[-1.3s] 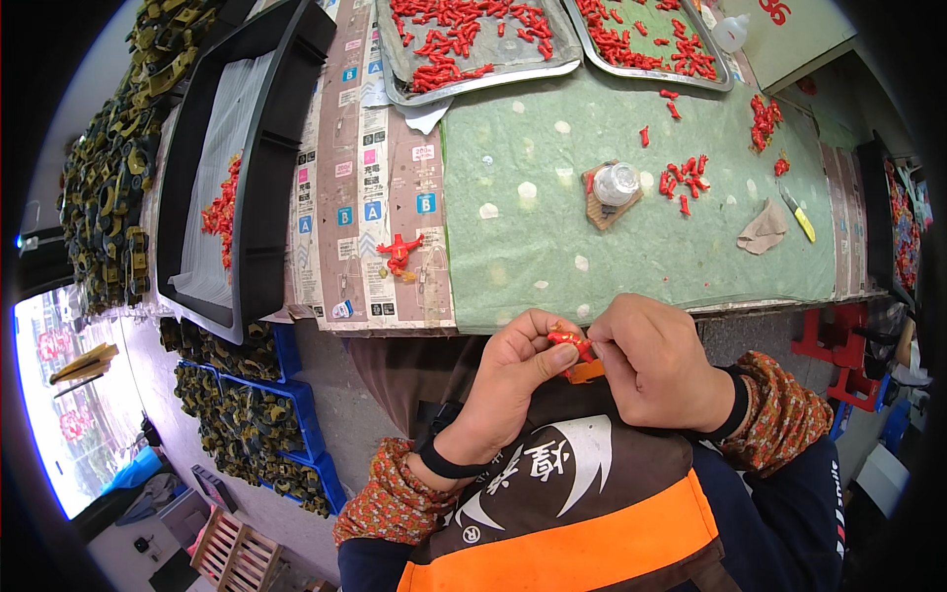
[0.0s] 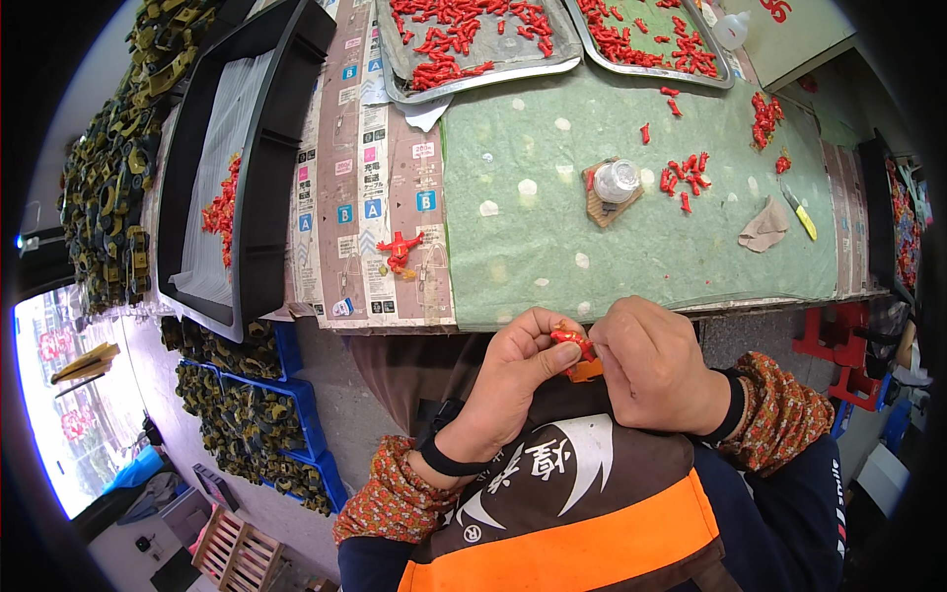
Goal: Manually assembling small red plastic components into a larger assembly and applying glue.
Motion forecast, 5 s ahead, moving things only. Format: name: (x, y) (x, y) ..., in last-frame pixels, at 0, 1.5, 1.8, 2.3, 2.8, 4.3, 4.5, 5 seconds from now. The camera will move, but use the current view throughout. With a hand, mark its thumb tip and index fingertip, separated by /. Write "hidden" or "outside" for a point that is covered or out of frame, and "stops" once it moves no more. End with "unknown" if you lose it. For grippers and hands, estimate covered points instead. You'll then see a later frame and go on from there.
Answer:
red plastic toy figure: (571, 342) (571, 347) (570, 343) (559, 355) (541, 340) (552, 350) (538, 332) (434, 269)
left hand: (575, 346)/(576, 332) (555, 344)/(570, 335) (552, 346)/(561, 331) (551, 373)/(557, 380) (538, 359)/(551, 371) (547, 370)/(555, 372) (535, 346)/(526, 336) (435, 279)/(413, 265)
right hand: (609, 351)/(609, 342) (612, 345)/(602, 323) (609, 338)/(600, 318) (607, 338)/(593, 320) (605, 338)/(592, 320) (582, 357)/(583, 344) (583, 345)/(580, 321) (648, 297)/(645, 272)

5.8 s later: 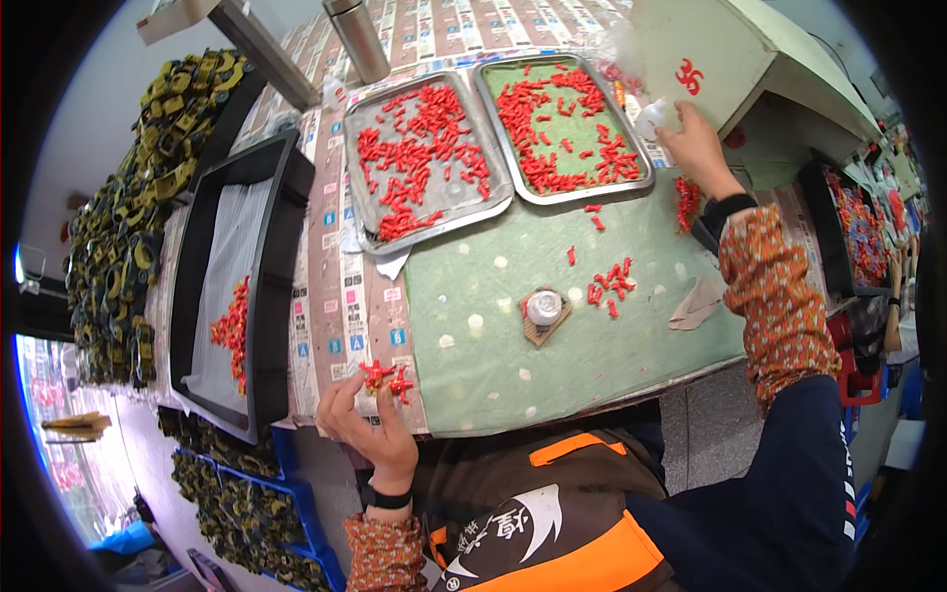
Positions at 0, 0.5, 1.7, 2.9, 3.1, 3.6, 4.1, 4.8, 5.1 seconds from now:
white glue squeeze bottle: (651, 120) (652, 113) (596, 302) (647, 113) stops
red plastic toy figure: hidden hidden hidden hidden hidden (682, 224) (690, 233) (561, 397) (538, 404)
left hand: (382, 389)/(356, 377) (385, 391)/(371, 384) (389, 390)/(384, 385) (388, 398)/(388, 395) (389, 394)/(387, 390) (376, 403)/(372, 399) (479, 438)/(471, 431) (565, 413)/(558, 392) (536, 416)/(534, 396)
right hand: (657, 124)/(672, 105) (645, 113)/(662, 110) (615, 315)/(606, 284) (640, 115)/(652, 113) (650, 116)/(660, 116) (706, 214)/(704, 203) (686, 252)/(697, 237) (602, 303)/(603, 292) (582, 258)/(580, 254)

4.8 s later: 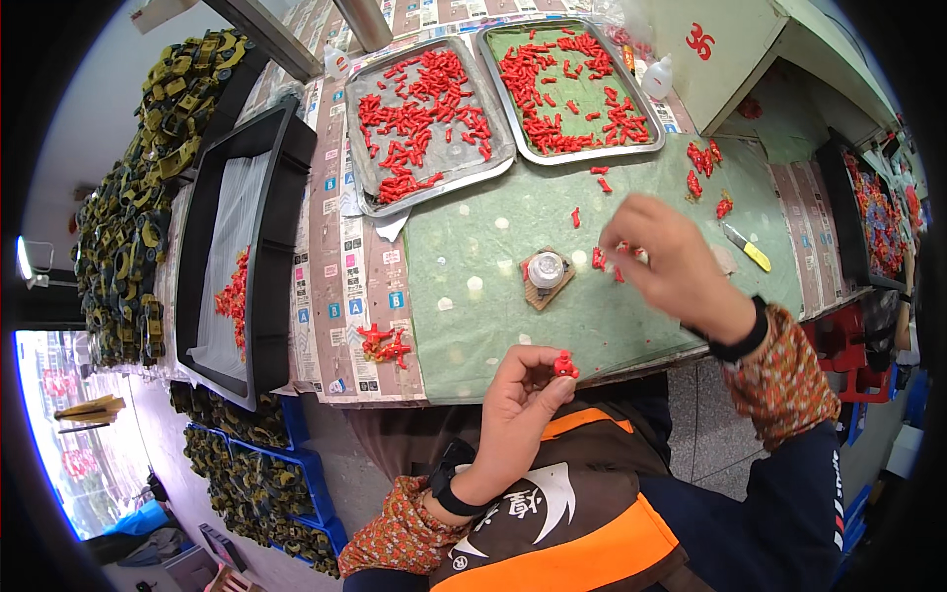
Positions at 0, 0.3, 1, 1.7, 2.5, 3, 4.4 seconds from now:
red plastic toy figure: (564, 366) (540, 372) (530, 361) (512, 358) (513, 359) (515, 372) (523, 402)
small red plastic limb piece: hidden hidden (590, 280) (567, 264) (571, 268) (541, 358) (526, 406)
left hand: (567, 383)/(561, 360) (537, 384)/(536, 364) (519, 371)/(522, 351) (507, 372)/(504, 348) (506, 371)/(505, 351) (509, 383)/(504, 363) (520, 407)/(515, 398)
right hand: (609, 268)/(610, 255) (591, 220)/(588, 217) (597, 279)/(595, 278) (582, 268)/(584, 258) (590, 272)/(585, 262) (558, 356)/(558, 347) (533, 405)/(541, 401)

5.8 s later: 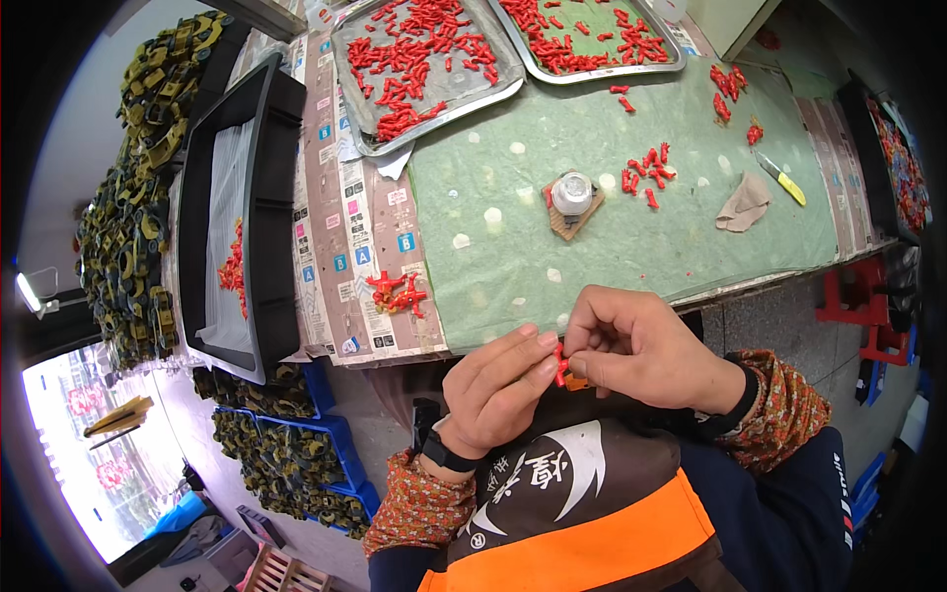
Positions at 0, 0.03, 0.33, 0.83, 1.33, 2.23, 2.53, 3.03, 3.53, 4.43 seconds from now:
red plastic toy figure: (558, 360) (558, 359) (558, 358) (556, 354) (557, 350) (483, 320) (463, 314) (467, 304) (517, 293) (544, 306)
small red plastic limb piece: (564, 366) (564, 365) (563, 364) (563, 364) (565, 362) (503, 321) (481, 320) (484, 312) (535, 314) (557, 328)
small red plastic limb piece: hidden hidden hidden hidden hidden hidden (459, 63) (463, 70) (596, 177) (588, 178)
left hand: (549, 359)/(549, 358) (549, 360)/(549, 359) (547, 361)/(549, 361) (541, 365)/(548, 370) (546, 363)/(553, 367) (480, 333)/(469, 308) (459, 326)/(456, 299) (467, 314)/(457, 290) (517, 301)/(519, 276) (542, 313)/(551, 285)
right hand: (575, 361)/(582, 356) (575, 362)/(582, 357) (573, 362)/(581, 354) (575, 362)/(583, 355) (575, 359)/(583, 351) (492, 64)/(489, 56) (468, 53)/(461, 51) (472, 75)/(469, 69) (614, 180)/(604, 164) (608, 177)/(596, 166)

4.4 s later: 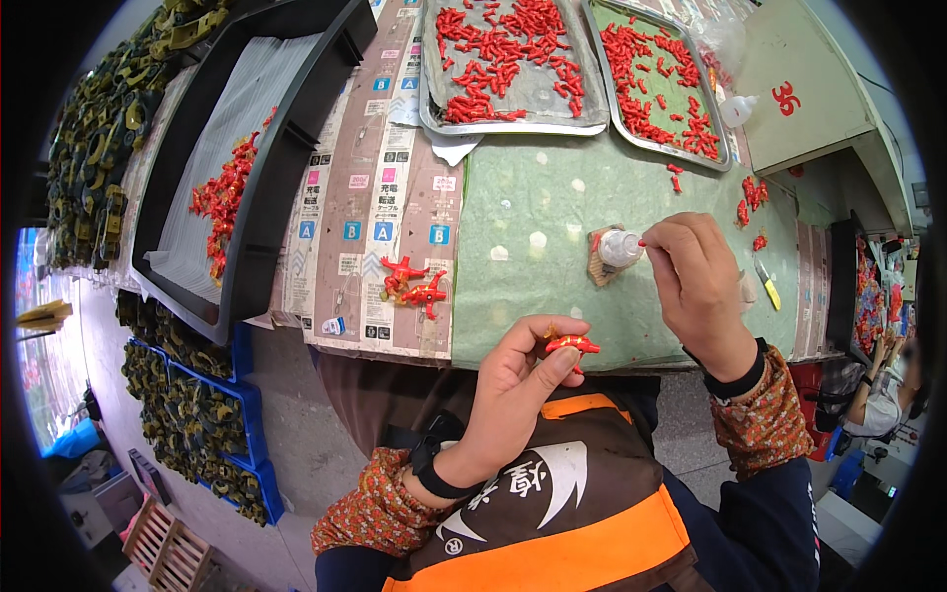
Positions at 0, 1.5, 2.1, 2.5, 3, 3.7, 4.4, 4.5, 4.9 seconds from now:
red plastic toy figure: (570, 345) (572, 387) (569, 383) (566, 381) (564, 383) (565, 383) (578, 386) (578, 386) (573, 399)
small red plastic limb piece: (642, 243) (594, 385) hidden hidden hidden hidden (596, 383) (595, 385) (587, 401)
left hand: (570, 352)/(578, 327) (561, 387)/(571, 366) (567, 383)/(577, 367) (564, 381)/(575, 368) (562, 383)/(573, 371) (564, 383)/(573, 372) (556, 399)/(557, 384) (556, 398)/(565, 392) (564, 419)/(580, 417)
right hand: (656, 248)/(656, 237) (616, 385)/(608, 371) (605, 404)/(594, 376) (603, 401)/(589, 373) (600, 404)/(589, 378) (601, 405)/(592, 386) (610, 394)/(611, 371) (608, 400)/(610, 377) (600, 408)/(606, 395)

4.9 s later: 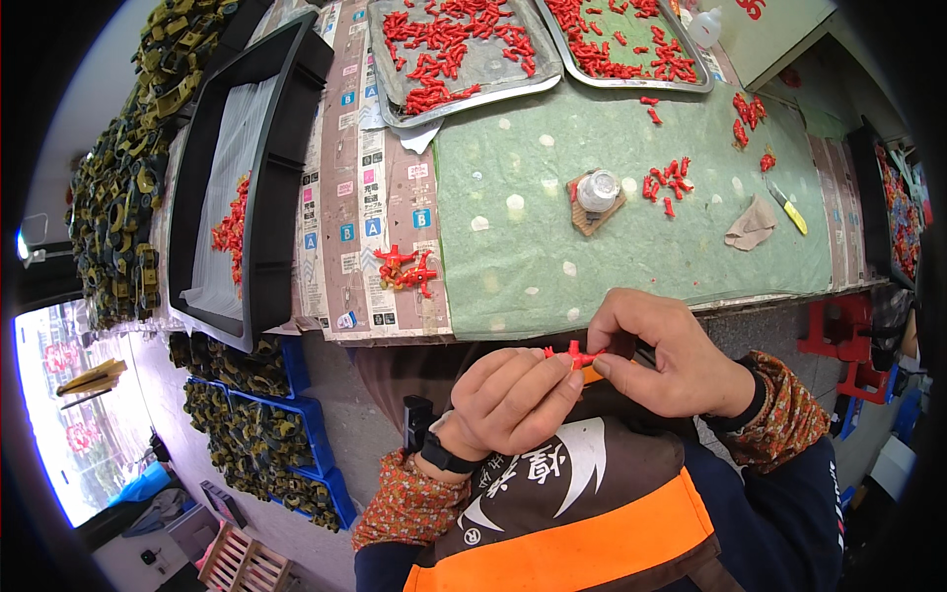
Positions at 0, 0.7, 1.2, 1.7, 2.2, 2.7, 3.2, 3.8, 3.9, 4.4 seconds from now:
red plastic toy figure: (573, 357) (575, 362) (573, 360) (597, 355) (599, 362) (586, 357) (601, 359) (600, 359) (599, 362) (599, 371)
small red plastic limb piece: (587, 358) (588, 365) (594, 358) (617, 355) (619, 357) (620, 360) (621, 362) (617, 364) (615, 365) (611, 375)
small beige cloth: (750, 223) (750, 223) (750, 223) (732, 234) (623, 375) (619, 364) (745, 230) stops
left hand: (571, 380)/(579, 375) (573, 388)/(580, 381) (571, 381)/(580, 383) (588, 375)/(603, 374) (595, 388)/(612, 396) (600, 386)/(614, 392) (599, 383)/(611, 381) (592, 380)/(607, 377) (590, 385)/(605, 379) (590, 396)/(604, 388)
right hand: (602, 364)/(605, 349) (603, 370)/(609, 358) (676, 290)/(674, 267) (750, 236)/(752, 225) (633, 367)/(642, 347) (633, 358)/(645, 348) (748, 229)/(752, 215) (633, 372)/(637, 358) (628, 371)/(634, 361) (620, 372)/(627, 373)

